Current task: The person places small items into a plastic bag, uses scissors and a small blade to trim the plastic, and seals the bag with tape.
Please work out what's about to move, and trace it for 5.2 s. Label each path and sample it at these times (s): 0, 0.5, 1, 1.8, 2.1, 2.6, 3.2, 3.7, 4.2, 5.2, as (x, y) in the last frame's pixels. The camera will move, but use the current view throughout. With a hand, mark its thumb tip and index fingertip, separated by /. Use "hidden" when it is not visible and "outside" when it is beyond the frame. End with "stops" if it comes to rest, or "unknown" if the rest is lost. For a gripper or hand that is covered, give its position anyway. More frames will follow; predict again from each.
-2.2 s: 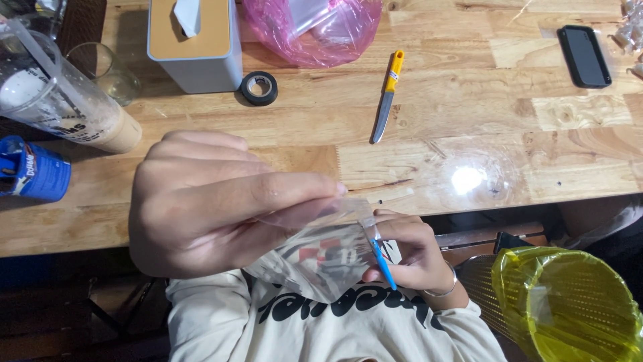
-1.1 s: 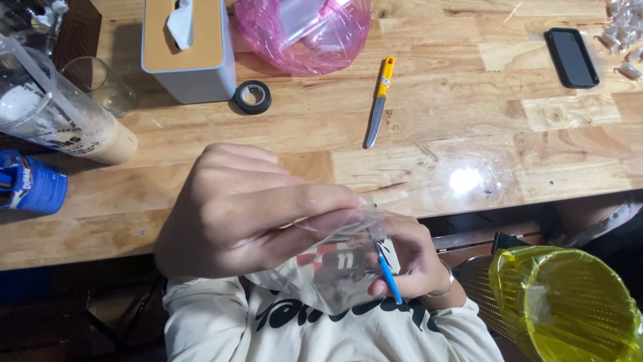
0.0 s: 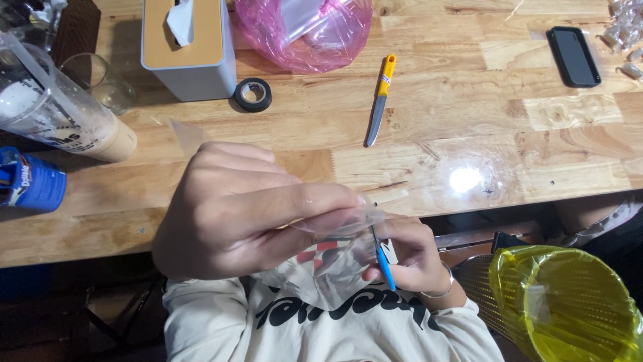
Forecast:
blue-handled scissors: (382, 256) (381, 251) (386, 252) (386, 249) (391, 249) (404, 250) (399, 246) (398, 248) (400, 248) (399, 255)
clear plastic bag: (321, 256) (316, 259) (320, 253) (323, 257) (326, 256) (327, 261) (326, 262) (328, 261) (328, 261) (328, 269)
left hand: (343, 223)/(351, 200) (355, 241)/(355, 203) (349, 219)/(340, 209) (355, 213)/(348, 209) (356, 208)/(344, 213) (372, 212)/(362, 208) (371, 211)/(363, 206) (371, 214)/(372, 208) (372, 213)/(372, 203) (383, 223)/(381, 211)
right hand: (365, 277)/(361, 251) (364, 274)/(361, 254) (372, 273)/(371, 252) (371, 270)/(370, 243) (370, 268)/(371, 244) (378, 270)/(370, 230) (374, 265)/(370, 237) (378, 268)/(368, 229) (377, 265)/(369, 234) (390, 281)/(370, 240)

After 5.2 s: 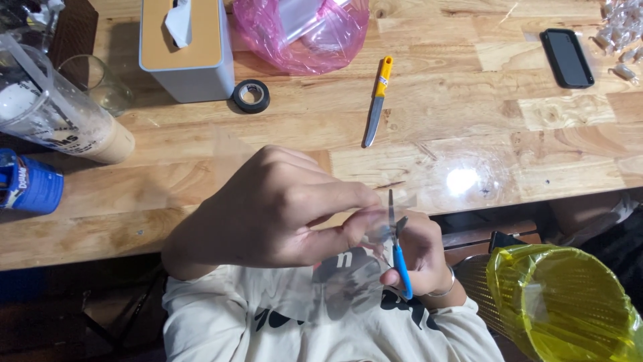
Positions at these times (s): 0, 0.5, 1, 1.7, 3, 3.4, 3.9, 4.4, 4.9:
blue-handled scissors: (397, 247) (402, 246) (402, 243) (399, 238) (435, 110) stops
clear plastic bag: (327, 266) (329, 274) (327, 272) (325, 269) (254, 197) (281, 197) (274, 194) (293, 213) (329, 189)
left hand: (381, 221)/(379, 209) (383, 237)/(349, 236) (381, 228)/(360, 228) (381, 220)/(358, 224) (253, 126)/(264, 136) (279, 129)/(285, 142) (291, 125)/(291, 134) (332, 154)/(339, 158) (307, 150)/(321, 138)
right hand: (388, 279)/(368, 239) (390, 274)/(377, 228) (386, 271)/(374, 227) (381, 261)/(376, 227) (421, 123)/(439, 93) (362, 210)/(358, 210) (329, 262)/(331, 264) (391, 231)/(374, 184) (396, 169)/(391, 177)

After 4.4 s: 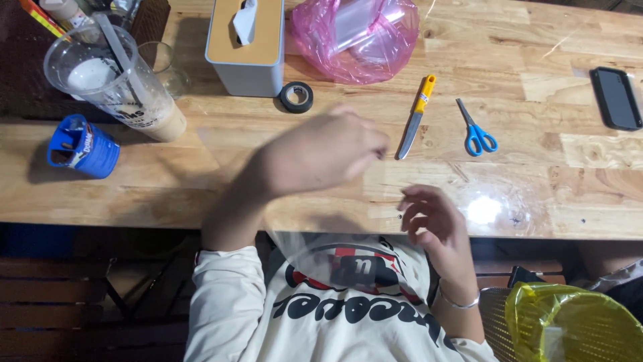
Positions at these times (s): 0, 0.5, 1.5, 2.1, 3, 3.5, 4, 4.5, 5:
yellow-handled knife: (417, 117) (417, 117) (414, 115) (509, 99) (496, 138) (514, 157) (460, 248) (468, 251) (454, 202)
clear plastic bag: (327, 209) (360, 193) (365, 136) (353, 157) (369, 148) (384, 146) (375, 141) (376, 164) (375, 144)
left hand: (372, 158)/(377, 163) (344, 153)/(358, 143) (353, 89)/(387, 67) (374, 245)/(375, 210) (412, 168)/(409, 110) (379, 216)/(390, 180) (380, 191)/(376, 194) (382, 238)/(389, 203) (375, 225)/(375, 222)
right hand: (420, 240)/(406, 194) (429, 183)/(422, 190) (433, 111)/(411, 85) (538, 112)/(537, 118) (485, 167)/(482, 158) (511, 180)/(506, 177) (467, 277)/(461, 260) (481, 281)/(472, 258) (455, 226)/(455, 210)

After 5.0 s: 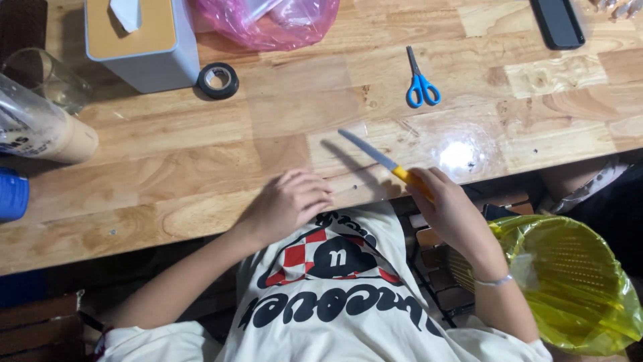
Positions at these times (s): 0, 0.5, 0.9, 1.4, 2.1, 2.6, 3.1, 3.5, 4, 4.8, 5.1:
yellow-handled knife: (395, 169) (435, 214) (392, 204) (395, 192) (383, 203) (385, 201) (385, 201) (388, 203) (392, 207) (385, 188) (382, 176)
left hand: (328, 205)/(328, 203) (334, 166)/(331, 161) (348, 167)/(330, 125) (351, 184)/(325, 127) (353, 176)/(322, 119) (355, 178)/(323, 120) (353, 180)/(323, 121) stops
right hand: (407, 190)/(406, 172) (454, 239)/(446, 218) (403, 231)/(403, 206) (404, 223)/(410, 204) (387, 225)/(392, 209) (391, 215)/(382, 225) (392, 217)/(384, 226) (396, 218)/(387, 228) (399, 221)/(389, 230) (390, 213)/(398, 199) (387, 198)/(397, 185)

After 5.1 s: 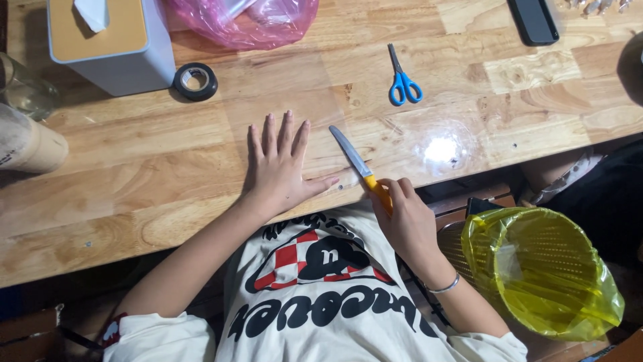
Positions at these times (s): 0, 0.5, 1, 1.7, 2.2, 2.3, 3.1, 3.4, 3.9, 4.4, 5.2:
yellow-handled knife: (367, 176) (367, 174) (368, 174) (373, 173) (375, 174) (374, 173) (360, 149) (358, 140) (349, 118) (338, 90) (361, 65)
clear plastic bag: (289, 126) (289, 126) (289, 126) (289, 126) (289, 126) (289, 126) (289, 126) (289, 126) (289, 126) (289, 126) (299, 135)
right hand: (372, 198)/(381, 184) (369, 191)/(380, 183) (371, 190)/(383, 184) (376, 189)/(388, 183) (375, 191)/(388, 184) (374, 189)/(388, 182) (362, 164)/(373, 160) (359, 155)/(371, 151) (348, 133)/(362, 127) (341, 103)/(351, 100) (358, 77)/(375, 74)

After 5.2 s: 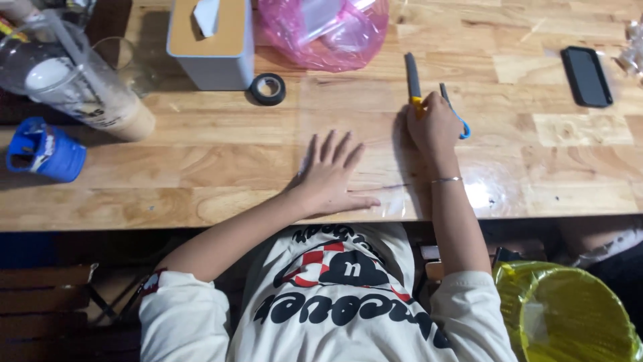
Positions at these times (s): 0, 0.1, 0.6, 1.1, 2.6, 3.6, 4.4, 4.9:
yellow-handled knife: (415, 98) (417, 96) (455, 78) (437, 81) (454, 74) (421, 87) (431, 150) (429, 152)
clear plastic bag: (350, 149) (356, 154) (350, 157) (327, 144) (309, 70) (357, 133) (348, 137) (340, 132)
left hand: (377, 207)/(364, 146) (370, 217)/(374, 159) (374, 199)/(371, 129) (350, 109)/(334, 80) (391, 94)/(391, 103) (371, 135)/(373, 140) (377, 79)/(378, 77) (352, 172)/(358, 142)
right hand: (411, 108)/(427, 107) (411, 107)/(427, 107) (451, 88)/(457, 96) (438, 91)/(440, 97) (452, 87)/(455, 89) (392, 111)/(413, 119) (407, 176)/(425, 175) (410, 180)/(421, 178)

